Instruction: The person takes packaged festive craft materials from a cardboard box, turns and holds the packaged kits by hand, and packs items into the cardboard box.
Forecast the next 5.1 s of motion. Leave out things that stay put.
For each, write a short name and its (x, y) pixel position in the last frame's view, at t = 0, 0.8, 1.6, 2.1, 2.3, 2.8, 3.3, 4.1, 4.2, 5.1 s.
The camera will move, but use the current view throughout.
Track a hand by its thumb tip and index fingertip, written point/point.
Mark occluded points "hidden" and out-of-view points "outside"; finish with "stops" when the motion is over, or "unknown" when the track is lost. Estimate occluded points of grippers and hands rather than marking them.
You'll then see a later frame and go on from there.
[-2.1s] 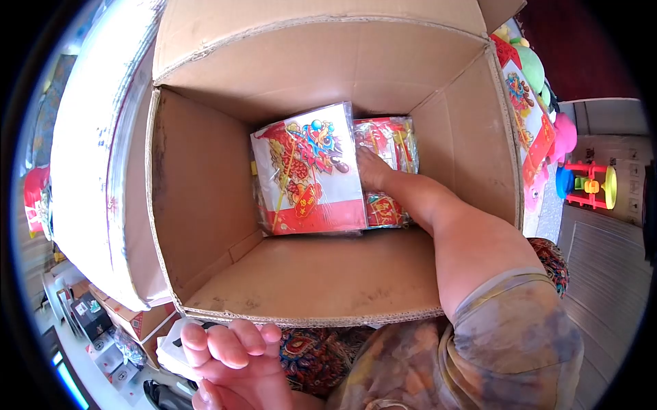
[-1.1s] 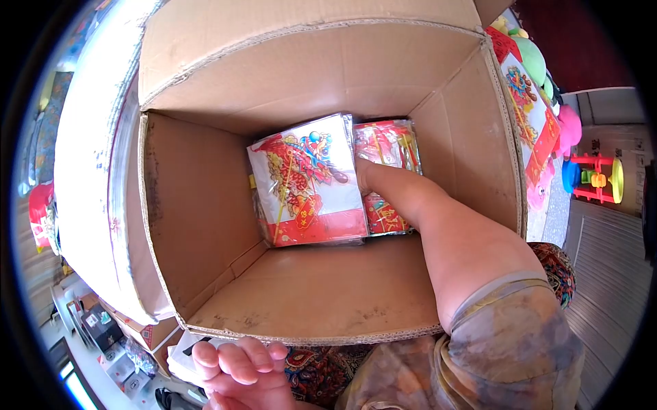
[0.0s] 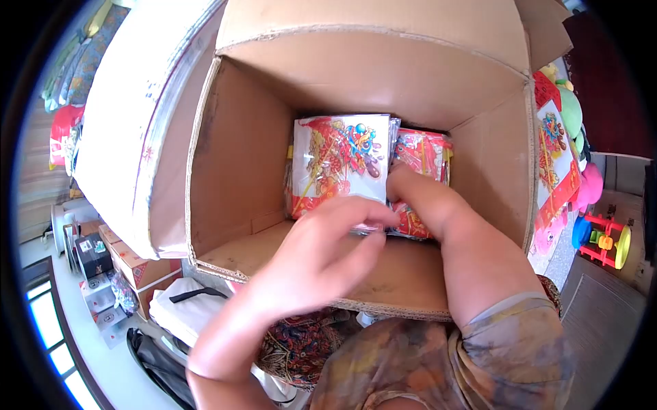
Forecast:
stack of packaged dragon craft kits: (341, 166) (341, 164) (342, 160) (402, 202) stops
packaged dragon craft kit: (555, 156) (555, 156) (555, 156) (555, 156) (555, 156) (555, 156) (562, 169) hidden hidden (570, 214)
left hand: (368, 239)/(385, 224) (377, 229)/(387, 215) (371, 233)/(381, 222) (349, 195)/(341, 183) (362, 223)/(351, 206) (401, 371)/(404, 353) (407, 398)/(410, 382) (481, 391)/(488, 368) (507, 391)/(516, 359) outside
right hand: (392, 197)/(381, 185) (387, 181)/(380, 169) (386, 187)/(386, 186) (369, 156)/(372, 160) (479, 161)/(472, 167) (541, 224)/(539, 223) (571, 202)/(569, 200) unknown

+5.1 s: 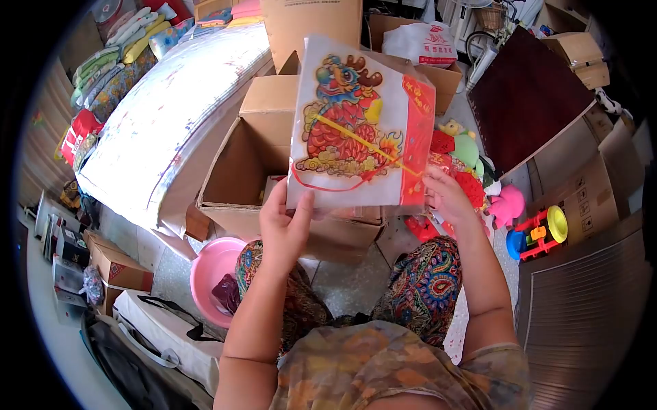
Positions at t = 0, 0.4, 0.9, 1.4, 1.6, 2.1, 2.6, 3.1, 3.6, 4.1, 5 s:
packaged dragon craft kit: (357, 128) (360, 144) (344, 132) (345, 161) (343, 177) (356, 144) (323, 141) (297, 161) (308, 158) (341, 192) (348, 111)
left hand: (310, 192)/(309, 176) (291, 216)/(288, 193) (257, 204)/(257, 187) (252, 182)/(257, 175) (253, 186)/(258, 178) (272, 184)/(292, 182) (291, 185)/(317, 180) (305, 184)/(315, 174) (305, 189)/(297, 176) (317, 186)/(316, 178) (299, 185)/(296, 168)
right hand: (426, 179)/(418, 169) (412, 162)/(415, 149) (423, 155)/(410, 149) (427, 163)/(415, 158) (437, 157)/(425, 155) (444, 139)/(440, 123) (410, 144)/(408, 141) (360, 185)/(355, 169) (408, 197)/(402, 173) (426, 185)/(417, 178) (414, 93)/(406, 88)

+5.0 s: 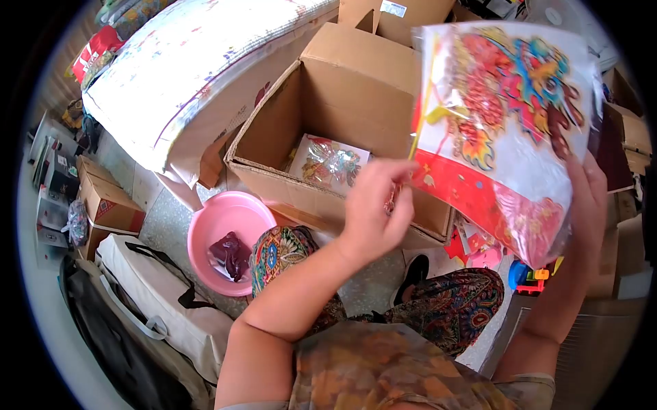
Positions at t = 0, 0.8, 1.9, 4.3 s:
packaged dragon craft kit: (500, 133) (327, 156) (332, 168) (332, 168)
left hand: (403, 189)/(412, 169) (409, 210)/(421, 190) (439, 208)/(449, 205) unknown
right hand: (566, 157)/(553, 140) (352, 155)/(348, 157) (455, 140)/(454, 146) unknown

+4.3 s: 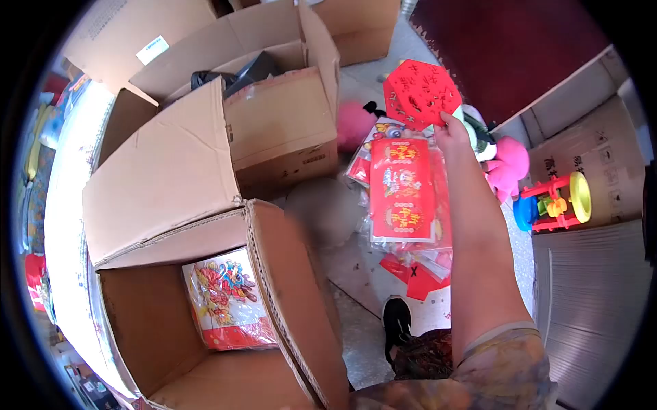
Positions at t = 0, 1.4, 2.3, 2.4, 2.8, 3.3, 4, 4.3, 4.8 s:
red hexagonal paper cutouts: hidden outside outside outside outside outside (204, 302) (208, 290) (197, 287)

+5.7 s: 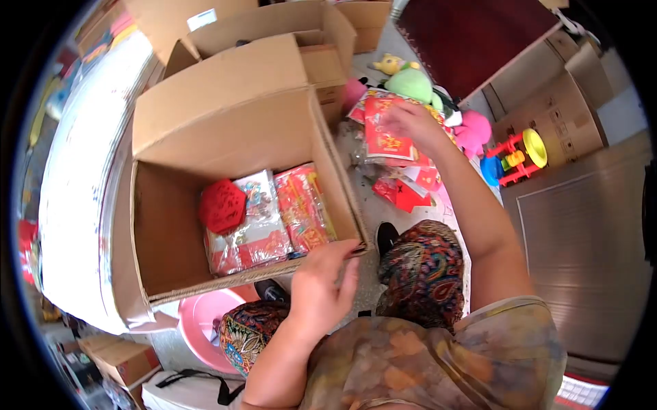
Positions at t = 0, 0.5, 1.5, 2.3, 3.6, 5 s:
red rectangular packaged kits: (388, 130) (400, 124) (400, 126) (404, 128) (459, 225) (465, 218)
packaged lion-head craft kits: (363, 107) (363, 107) (363, 107) (363, 107) (363, 107) (391, 120)
left hand: (355, 264)/(353, 246) (363, 222)/(366, 215) (365, 224)/(373, 213) (386, 160)/(367, 156) (422, 210)/(422, 200) (395, 261)/(399, 253)
right hand: (390, 113)/(384, 116) (412, 155)/(417, 151) (398, 152)/(427, 139) (404, 155)/(428, 149) (459, 244)/(456, 242) (422, 134)/(423, 135)

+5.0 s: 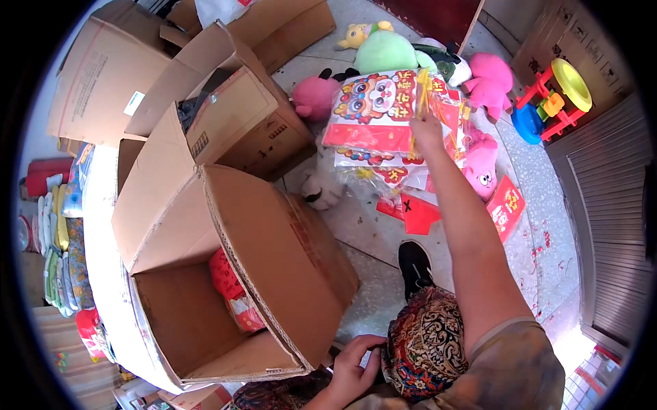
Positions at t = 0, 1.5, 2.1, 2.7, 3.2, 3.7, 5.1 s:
packaged lion-head craft kits: (375, 111) (366, 123) (365, 125) (399, 140) (426, 143) (401, 153) (248, 247)
left hand: (377, 351)/(382, 341) (396, 334)/(398, 326) (397, 338)/(399, 330) (394, 338)/(397, 331) (379, 371)/(382, 364) outside outside/(219, 401)
right hand: (413, 122)/(418, 119) (422, 134)/(427, 128) (420, 136)/(431, 125) (447, 162)/(446, 154) (473, 169)/(473, 154) (562, 321)/(554, 254) outside/(277, 382)

